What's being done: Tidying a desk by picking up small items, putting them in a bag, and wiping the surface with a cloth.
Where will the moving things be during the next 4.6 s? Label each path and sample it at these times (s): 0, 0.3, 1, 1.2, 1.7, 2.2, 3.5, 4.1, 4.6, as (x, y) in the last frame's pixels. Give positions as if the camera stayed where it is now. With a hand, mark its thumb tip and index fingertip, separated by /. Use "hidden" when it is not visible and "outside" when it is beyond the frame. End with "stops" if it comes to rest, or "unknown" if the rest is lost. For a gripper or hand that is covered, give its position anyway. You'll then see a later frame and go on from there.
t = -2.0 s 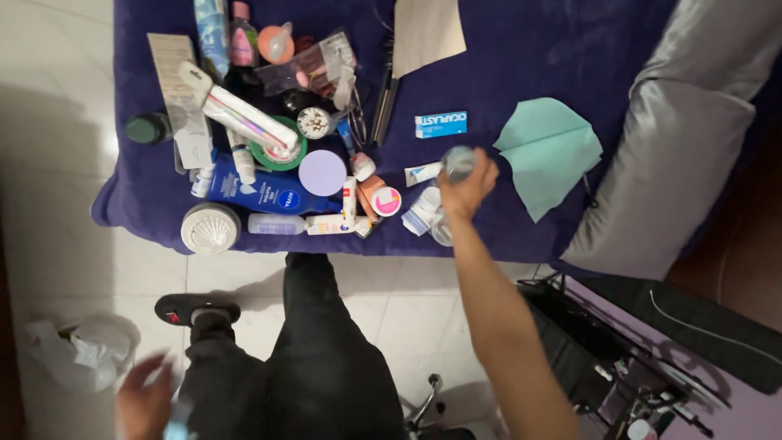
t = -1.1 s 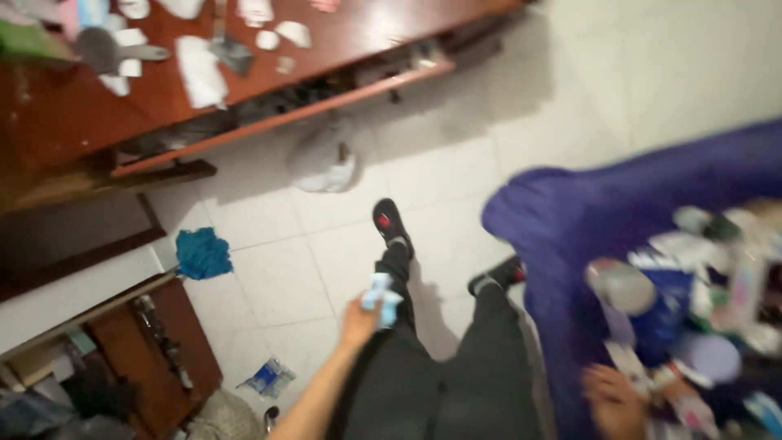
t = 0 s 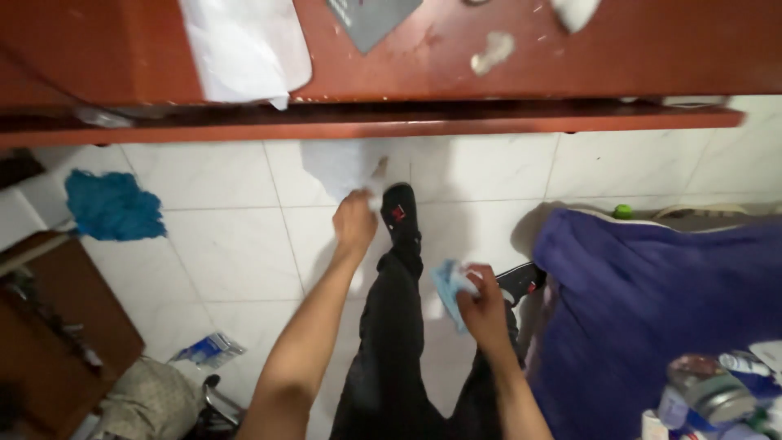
white plastic bag: (346, 169) (408, 256) (476, 318) (486, 364) outside (322, 329) (328, 291) (367, 318) (361, 293)
crumpled light blue wrapper: (452, 288) (413, 305) hidden hidden hidden hidden hidden (297, 357) (320, 336)
white half-round sponge: (574, 11) (574, 11) (574, 11) (574, 11) (574, 11) (574, 11) (556, 170) hidden hidden
left hand: (374, 208)/(368, 197) (387, 298)/(393, 294) (423, 388)/(389, 382) (431, 435)/(391, 430) outside outside/(318, 437) (364, 408)/(327, 338) outside/(276, 403) outside/(311, 399)
right hand: (463, 295)/(461, 277) (422, 290)/(401, 275) (479, 329)/(490, 321) (489, 385)/(490, 348) outside (565, 113)/(591, 40) (503, 205)/(413, 163) outside outside

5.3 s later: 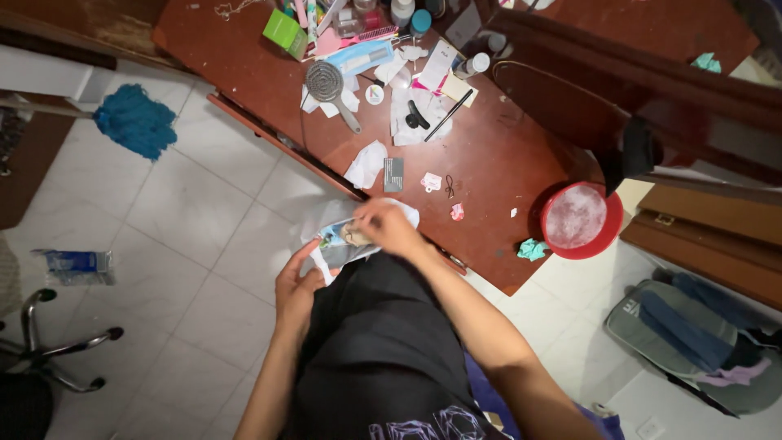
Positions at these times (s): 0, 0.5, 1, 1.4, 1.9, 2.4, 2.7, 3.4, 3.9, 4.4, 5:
white plastic bag: (348, 235) (351, 248) (347, 241) (340, 237) (333, 232) (355, 235) (357, 235) (350, 234) (347, 234) (332, 235) (310, 243)
crumpled light blue wrapper: (330, 233) (329, 256) (329, 249) (332, 241) (335, 233) (337, 241) (338, 238) (337, 238) (333, 238) (332, 235) hidden
gray printed card: (393, 174) (388, 183) (362, 185) (347, 234) (346, 249) hidden hidden hidden hidden hidden hidden
white paper piece: (365, 165) (365, 165) (359, 168) (331, 235) hidden hidden hidden hidden hidden hidden hidden
small pink wrapper: (457, 211) (457, 211) (457, 211) (457, 211) (457, 211) (449, 210) (445, 191) hidden hidden hidden hidden
small white and pink tag: (431, 182) (431, 182) (431, 182) (431, 182) (431, 182) (431, 182) (431, 182) (423, 179) (404, 196) (368, 243) hidden
left hand: (321, 270)/(316, 237) (319, 285)/(314, 254) (319, 285)/(314, 256) (319, 277)/(313, 244) (319, 277)/(313, 245) (321, 270)/(314, 242) (324, 270)/(315, 243) (320, 273)/(313, 244) (320, 269)/(313, 242) (318, 267)/(312, 236) (300, 277)/(301, 241)
right hand: (354, 222)/(352, 216) (390, 193)/(397, 167) (364, 193)/(366, 181) (349, 238)/(356, 226) (361, 242)/(356, 235) (446, 210)/(449, 212) (442, 192)/(445, 193) (427, 190)/(427, 184) (404, 207)/(409, 201) (371, 247)/(374, 232) (327, 251)/(323, 243)

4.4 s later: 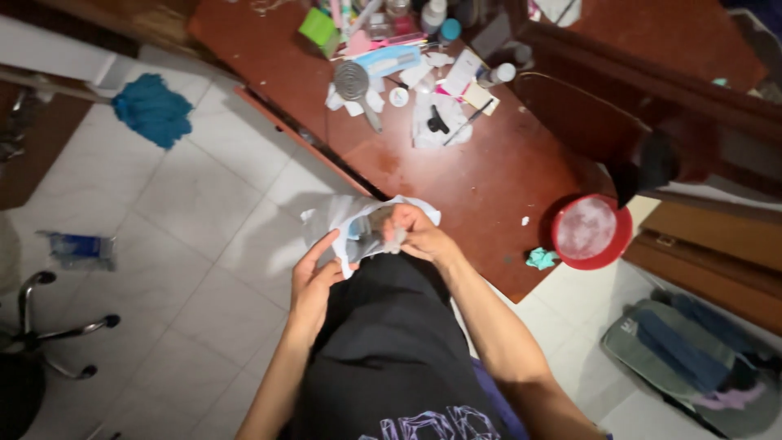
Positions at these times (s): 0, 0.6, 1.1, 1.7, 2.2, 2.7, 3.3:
white plastic bag: (354, 229) (336, 233) (315, 227) (306, 199) (337, 198) (330, 198) (328, 220)
crumpled light blue wrapper: (354, 229) hidden hidden hidden (319, 213) hidden hidden
black hair clip: (436, 120) (436, 120) (436, 120) (431, 117) (455, 141) (359, 204) (390, 217)
white tissue sheet: (437, 125) (437, 125) (437, 125) (422, 112) (439, 138) (342, 211) hidden
left hand: (339, 259)/(334, 228) (324, 266)/(326, 231) (288, 262)/(294, 230) (292, 248)/(285, 223) (306, 239)/(300, 212) (322, 236)/(313, 204) (295, 252)/(300, 214)
right hand: (392, 243)/(395, 229) (346, 245)/(343, 237) (408, 188)/(407, 186) (419, 141)/(438, 108) (442, 141)/(445, 131) (345, 225)/(355, 205) (379, 226)/(383, 209)

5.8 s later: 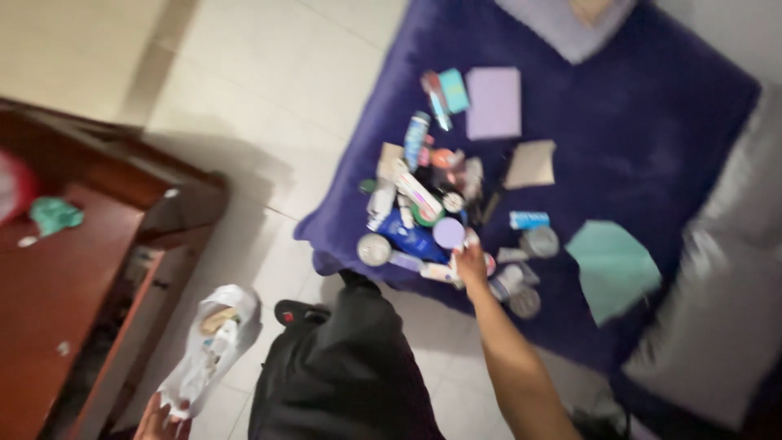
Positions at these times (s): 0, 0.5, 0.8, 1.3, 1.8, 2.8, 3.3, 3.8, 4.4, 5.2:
white plastic bag: (210, 345) (176, 371) (122, 412) outside (159, 436) hidden hidden (237, 393) outside outside
black cosmetic pencil: outside outside outside outside outside (369, 262) (429, 228) hidden hidden hidden
left hand: (165, 408)/(164, 392) (159, 439)/(144, 422) outside outside outside unknown
right hand: (458, 248)/(469, 228) (351, 263)/(351, 238) (291, 260)/(288, 242) (92, 318)/(100, 315) (6, 306)/(25, 286) (370, 282)/(377, 281) (433, 249)/(434, 248) (403, 253)/(410, 244) (236, 270)/(235, 265) outside

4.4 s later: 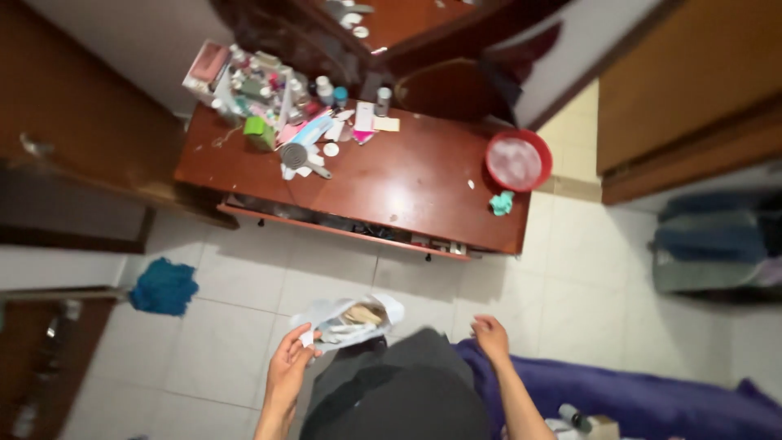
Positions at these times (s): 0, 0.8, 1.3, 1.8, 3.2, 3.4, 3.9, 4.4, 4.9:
white plastic bag: (349, 323) (316, 291) (340, 256) (333, 255) (297, 203) (302, 210) (304, 202) (307, 214) (320, 231)
pale yellow paper slip: (386, 123) (388, 126) (379, 161) (372, 172) (327, 225) (330, 225) hidden hidden hidden
left hand: (312, 348)/(311, 327) (306, 341)/(295, 336) (330, 304)/(317, 301) (332, 304)/(321, 299) (318, 227)/(319, 231) (316, 229)/(318, 229) (307, 244)/(299, 238) (307, 257)/(300, 251) (316, 267)/(307, 263)
right hand: (473, 323)/(473, 317) (391, 143)/(397, 123) (393, 153)/(396, 148) (378, 170)/(379, 170) (333, 220)/(329, 221) (337, 223)/(331, 222) (322, 225)/(313, 229) (380, 141)/(362, 128) (387, 149)/(371, 130)

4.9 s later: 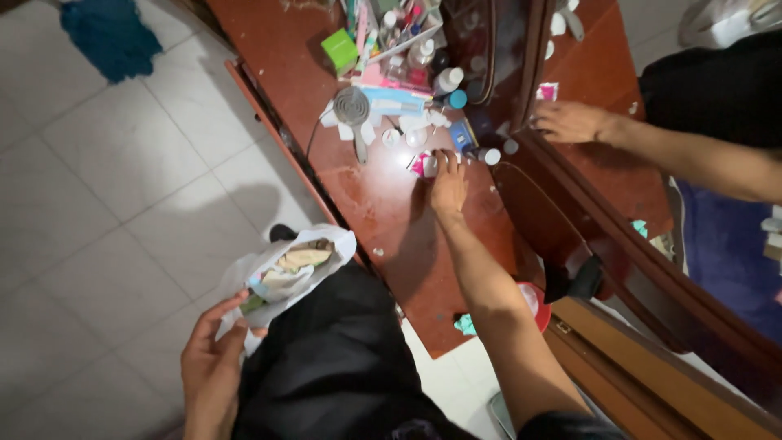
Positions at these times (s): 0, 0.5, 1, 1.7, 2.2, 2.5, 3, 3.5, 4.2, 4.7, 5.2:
white plastic bag: (286, 274) (296, 257) (294, 267) (306, 254) (332, 266) (320, 249) stops
magenta and white sachet: (423, 164) (408, 187) (369, 256) (286, 257) (291, 273) (301, 254) (291, 257) (291, 249) (290, 257) hidden hidden
white rectangular card: (445, 159) (425, 198) (388, 270) (350, 255) hidden hidden hidden hidden hidden hidden hidden
small bottle with white cap: (484, 155) (484, 155) (484, 155) (484, 155) (484, 155) (484, 155) (492, 164) (490, 202) stops
small dark blue packet: (462, 134) (462, 134) (462, 134) (462, 134) (462, 134) (462, 134) (462, 134) (462, 134) (462, 134) (460, 137) (446, 149)
left hand: (245, 321)/(241, 302) (250, 318)/(248, 300) (271, 305)/(274, 280) (270, 303)/(271, 270) (282, 310)/(283, 277) (274, 303)/(277, 274) (282, 300)/(283, 275) (277, 299)/(281, 273) (282, 297)/(285, 274) (282, 308)/(282, 287) (288, 297)/(290, 275)
right hand: (432, 186)/(440, 154) (423, 194)/(423, 191) (381, 254)/(388, 259) (374, 222)/(343, 225) (332, 297)/(325, 273) (390, 198)/(382, 202) (492, 155)/(497, 163) (485, 203)/(498, 194) (439, 182)/(449, 180) (456, 155)/(474, 148) (442, 167)/(452, 168)

